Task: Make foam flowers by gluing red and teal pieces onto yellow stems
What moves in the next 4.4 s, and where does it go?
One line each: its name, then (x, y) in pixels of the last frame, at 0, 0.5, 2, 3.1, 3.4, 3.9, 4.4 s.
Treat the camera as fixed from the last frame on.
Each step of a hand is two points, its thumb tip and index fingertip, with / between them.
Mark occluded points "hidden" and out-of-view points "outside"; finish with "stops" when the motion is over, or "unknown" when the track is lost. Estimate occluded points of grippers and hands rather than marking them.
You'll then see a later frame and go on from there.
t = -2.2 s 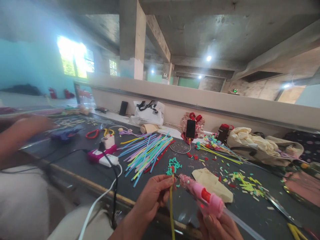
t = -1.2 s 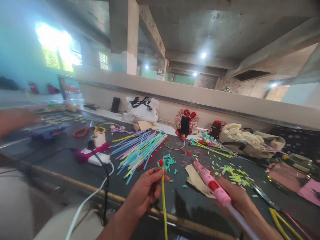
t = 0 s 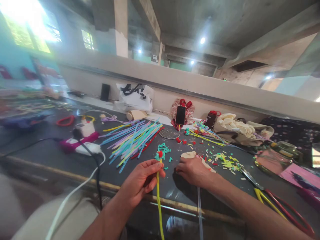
yellow stem with red flower head: (158, 197) (159, 192) (147, 197) (146, 205) (146, 202) (145, 200) (144, 198)
left hand: (163, 165)/(161, 171) (165, 166)/(165, 173) (162, 166)/(161, 174) (165, 171)/(165, 178) stops
right hand: (179, 172)/(179, 173) (177, 173)/(175, 176) (173, 163)/(173, 166) (168, 166)/(169, 168) stops

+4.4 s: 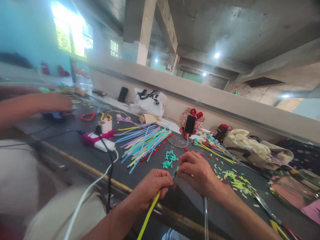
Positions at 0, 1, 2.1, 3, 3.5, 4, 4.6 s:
yellow stem with red flower head: (154, 204) (166, 194) (168, 200) (159, 196) (158, 201) (160, 204) (150, 195)
small teal foam piece: (177, 171) (170, 163) (172, 163) (165, 156) (160, 148) (162, 151) (160, 151)
left hand: (175, 181)/(173, 188) (169, 168)/(169, 170) (168, 171)/(169, 174) (164, 161)/(166, 165) (160, 156)/(161, 157) (163, 158)/(163, 160) (161, 160)/(162, 161)
right hand: (178, 173)/(179, 176) (170, 173)/(171, 172) (172, 170)/(171, 172) (185, 169)/(188, 175) (202, 167)/(199, 167) (181, 171)/(176, 172) (184, 160)/(182, 161)

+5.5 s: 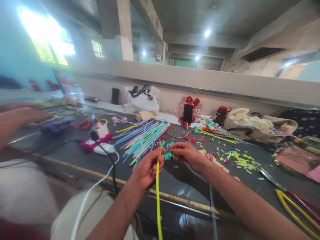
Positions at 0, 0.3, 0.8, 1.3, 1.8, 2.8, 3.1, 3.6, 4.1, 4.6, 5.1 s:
yellow stem with red flower head: (158, 190) (165, 188) (169, 189) (168, 190) (166, 185) (165, 186) (164, 190) (162, 186) (156, 187) (165, 187) (157, 187)
left hand: (162, 150)/(165, 153) (162, 152)/(166, 153) (167, 156)/(165, 156) (164, 154)/(163, 159) (164, 154)/(163, 157) (162, 155)/(160, 154) (164, 156)/(162, 157) (166, 156)/(163, 156) (166, 156)/(163, 162) (170, 159)/(172, 163) (171, 161)/(174, 168)
right hand: (172, 153)/(170, 151) (170, 155)/(168, 154) (171, 156)/(171, 152) (179, 147)/(176, 146) (182, 149)/(179, 141) (182, 135)/(187, 149) (177, 139)/(183, 154) (180, 146)/(180, 145) (182, 162)/(186, 171) (175, 160)/(173, 161) (191, 170)/(185, 173)

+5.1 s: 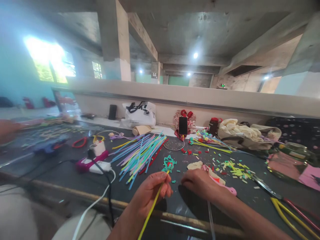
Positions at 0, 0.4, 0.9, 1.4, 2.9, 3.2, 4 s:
pink hot glue gun: (218, 182) (218, 182) (218, 182) (218, 182) (211, 181) (218, 178) (237, 162)
yellow stem with red flower head: (154, 203) (156, 203) (151, 216) hidden (192, 205) (188, 203) (201, 190)
left hand: (168, 176)/(170, 182) (170, 178)/(172, 184) (176, 182)/(173, 194) (175, 183)/(171, 196) (202, 169)/(202, 172) (198, 171)/(198, 173) (202, 158)/(201, 161)
right hand: (188, 184)/(183, 187) (183, 174)/(178, 175) (174, 188)/(170, 170) (174, 185)/(171, 176) (215, 190)/(212, 180) (221, 185)/(218, 180) (241, 166)/(228, 169)

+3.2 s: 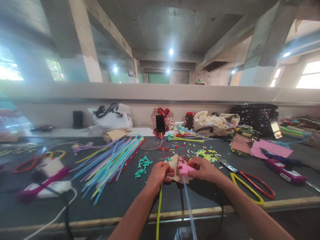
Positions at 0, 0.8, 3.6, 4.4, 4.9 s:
pink hot glue gun: (185, 169) (195, 152) hidden (171, 174) (165, 180)
yellow stem with red flower head: (160, 200) (167, 185) (128, 202) (136, 212) (135, 213)
left hand: (170, 166)/(170, 168) (167, 154)/(168, 157) (128, 173)/(126, 180) (135, 174)/(134, 180) (138, 177)/(137, 185)
right hand: (190, 174)/(188, 170) (201, 154)/(192, 159) unknown

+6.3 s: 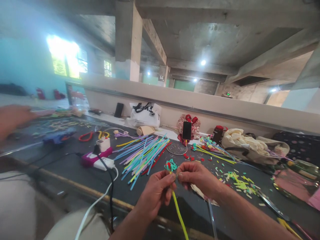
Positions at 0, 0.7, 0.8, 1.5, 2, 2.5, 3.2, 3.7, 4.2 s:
yellow stem with red flower head: (177, 205) (150, 215) (149, 218) (147, 230) (148, 228) (150, 224) (156, 216) (157, 205) (163, 206)
small teal foam piece: hidden (185, 170) (185, 172) (181, 188) (181, 187) (182, 187) (181, 184) (179, 181) (176, 178)
left hand: (176, 175)/(174, 183) (176, 180)/(174, 190) (175, 183)/(174, 193) (177, 192)/(175, 203) (179, 193)/(175, 204) (179, 193)/(177, 203) (182, 185)/(178, 199) (177, 175)/(174, 187) (175, 180)/(171, 194)
right hand: (178, 177)/(179, 180) (189, 169)/(188, 172) (189, 171)/(188, 173) (182, 184)/(183, 187) (184, 184)/(184, 187) (185, 183)/(185, 188) (184, 181)/(184, 185) (190, 170)/(185, 169) (176, 189)/(174, 171)

